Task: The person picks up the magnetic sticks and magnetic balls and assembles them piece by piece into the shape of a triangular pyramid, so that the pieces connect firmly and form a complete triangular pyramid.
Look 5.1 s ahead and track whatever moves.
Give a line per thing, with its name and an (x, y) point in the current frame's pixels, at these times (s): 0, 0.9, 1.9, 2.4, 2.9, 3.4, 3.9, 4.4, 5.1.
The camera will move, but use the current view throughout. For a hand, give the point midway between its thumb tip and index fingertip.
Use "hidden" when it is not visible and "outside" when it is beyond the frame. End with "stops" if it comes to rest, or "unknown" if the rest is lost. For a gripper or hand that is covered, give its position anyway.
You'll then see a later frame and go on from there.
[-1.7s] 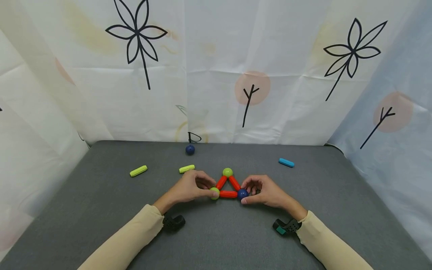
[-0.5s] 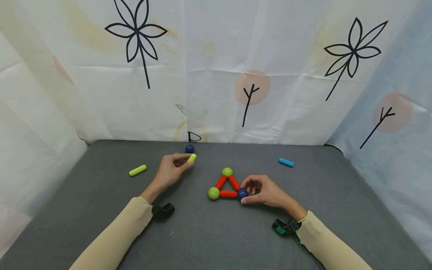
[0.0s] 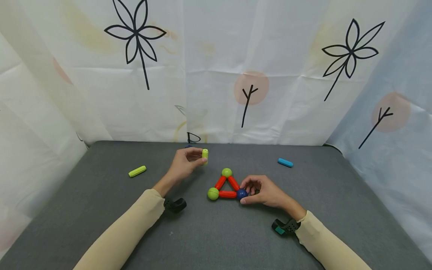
lime green magnetic stick: (205, 156) (229, 158) (228, 164) stops
left hand: (204, 157) (229, 159) (228, 166) (226, 168) (218, 174) (214, 191) stops

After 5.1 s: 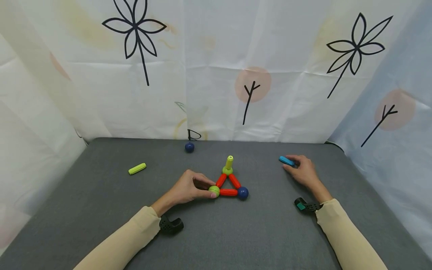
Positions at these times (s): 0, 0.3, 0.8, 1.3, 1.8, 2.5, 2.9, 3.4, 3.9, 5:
light blue magnetic stick: (287, 161) (288, 160) (273, 159) (253, 180) (248, 184) stops
lime green magnetic stick: (137, 169) (137, 169) (137, 169) (137, 169) (137, 169) (137, 169) (137, 169) (137, 169) (137, 169) (177, 163)
left hand: (214, 192) (214, 192) (215, 192) (214, 192) (215, 192) (215, 192) (215, 192) (196, 172) (145, 159) (176, 161)
right hand: (285, 162) (288, 160) (271, 162) (252, 185) (246, 188) (243, 192) (241, 195) stops

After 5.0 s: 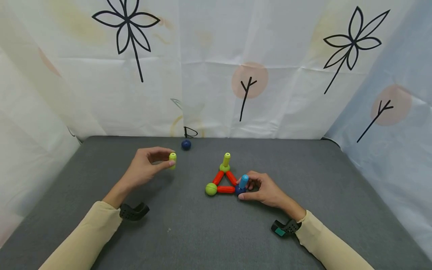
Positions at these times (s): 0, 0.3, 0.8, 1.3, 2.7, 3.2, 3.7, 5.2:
lime green magnetic stick: (173, 160) (202, 172) (216, 181) (215, 183) (215, 179) stops
left hand: (172, 159) (202, 172) (217, 182) (217, 187) (214, 187) (213, 191) stops

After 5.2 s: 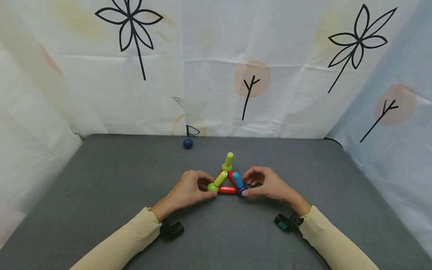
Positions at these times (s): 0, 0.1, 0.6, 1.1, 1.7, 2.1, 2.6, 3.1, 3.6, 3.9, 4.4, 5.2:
lime green magnetic stick: (229, 159) (229, 159) (229, 160) (235, 163) (239, 174) (239, 176) (239, 179) (236, 179) (235, 177) (231, 177) stops
light blue magnetic stick: (238, 179) (238, 180) (236, 181) (226, 182) (217, 179) (218, 176) stops
lime green magnetic stick: (221, 178) (221, 178) (219, 179) (214, 171) (218, 165) (222, 163) stops
left hand: (215, 190) (215, 190) (213, 190) (204, 177) (209, 180) (212, 183) stops
right hand: (243, 186) (245, 181) (232, 166) (233, 173) (237, 182) (238, 184) (233, 186) stops

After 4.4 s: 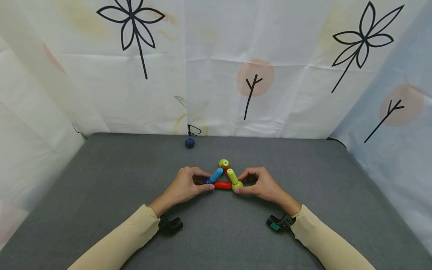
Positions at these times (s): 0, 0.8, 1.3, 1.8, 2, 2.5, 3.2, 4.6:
dark blue magnetic ball: (190, 143) (190, 143) (190, 143) (190, 143) (190, 142) (190, 142) (215, 151) (225, 164)
left hand: (212, 184) (212, 184) (209, 179) (185, 145) (186, 139) (189, 140) (213, 151) (223, 167)

